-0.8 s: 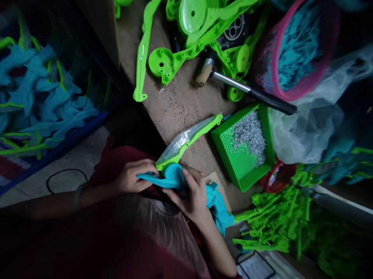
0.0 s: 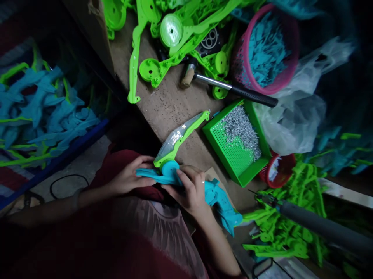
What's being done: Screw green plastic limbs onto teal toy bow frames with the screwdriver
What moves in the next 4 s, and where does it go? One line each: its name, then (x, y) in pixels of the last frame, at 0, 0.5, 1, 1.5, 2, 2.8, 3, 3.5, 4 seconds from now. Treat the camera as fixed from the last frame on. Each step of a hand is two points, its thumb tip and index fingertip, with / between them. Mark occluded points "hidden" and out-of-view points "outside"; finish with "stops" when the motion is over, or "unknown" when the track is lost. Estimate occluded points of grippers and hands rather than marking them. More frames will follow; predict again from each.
teal toy bow with green limbs: (206, 191) (207, 191) (198, 186) (224, 195) (223, 193) (225, 188) (236, 198) (239, 204) (226, 197)
left hand: (157, 182)/(158, 168) (160, 176)/(159, 174) (155, 172)/(155, 167) (164, 164)/(163, 163) (171, 178)/(170, 172) (171, 163)/(167, 160) (179, 166)/(172, 167) (176, 168)/(165, 186) (172, 162)/(166, 164)
right hand: (166, 185)/(176, 170) (165, 184)/(172, 167) (182, 152)/(182, 137) (211, 177)/(221, 165) (195, 178)/(190, 169) (192, 186)/(200, 163) (198, 185)/(206, 197) (196, 192)/(197, 198) unknown

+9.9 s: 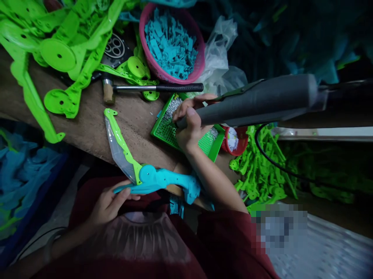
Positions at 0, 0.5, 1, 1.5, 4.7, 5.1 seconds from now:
teal toy bow with green limbs: (188, 186) (164, 179) (156, 179) (158, 179) (211, 198) (200, 184)
grey electric screwdriver: (251, 105) (237, 185) (224, 261) (211, 275) outside outside
left hand: (129, 187)/(135, 183) (132, 186)/(142, 182) (133, 185)/(141, 188) (133, 185)/(140, 190) (106, 181)/(126, 166) (145, 187)/(170, 194)

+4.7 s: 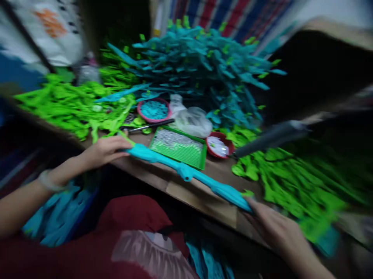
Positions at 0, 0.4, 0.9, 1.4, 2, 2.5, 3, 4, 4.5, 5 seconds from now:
teal toy bow with green limbs: (185, 172) (183, 172) (181, 173) (181, 174) (179, 175) (178, 175) (174, 177) hidden hidden (172, 184)
small hammer with black grip: (149, 126) (149, 126) (149, 126) (149, 126) (149, 126) (149, 126) (150, 128) (150, 160) (173, 187) (159, 194)
left hand: (124, 155)/(131, 149) (146, 177)/(157, 170) (195, 181)/(193, 169) (192, 180)/(195, 171) (191, 184)/(192, 172) (192, 184)/(192, 172) (190, 194)/(191, 178) unknown
right hand: (242, 213)/(235, 199) (242, 164)/(237, 163) (225, 147)/(221, 147) (229, 138)/(225, 141) (220, 178)/(217, 178) (206, 188)/(199, 188) (141, 130)/(141, 131) (143, 169)/(131, 158) (173, 200)/(159, 181) (167, 205)/(156, 185)

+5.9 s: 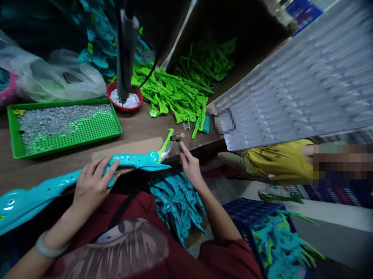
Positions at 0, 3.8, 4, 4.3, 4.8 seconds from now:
small hammer with black grip: (182, 151) (149, 120) stops
teal bow frame with wires: hidden hidden hidden (186, 217) (156, 163)
right hand: (183, 156)/(182, 145) (195, 200)/(194, 196) (213, 203)/(212, 203) (219, 209)/(214, 203) (166, 152)/(163, 152)

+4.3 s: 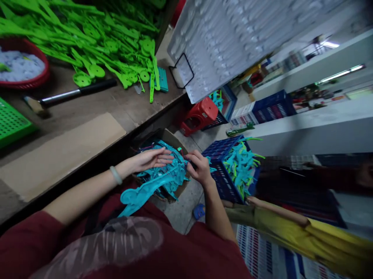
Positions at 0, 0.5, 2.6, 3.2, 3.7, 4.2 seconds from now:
teal bow frame with wires: (166, 180) (115, 145) (67, 153) stops
left hand: (166, 147)/(169, 154) outside unknown
right hand: (186, 163)/(182, 160) (102, 133)/(99, 134) unknown

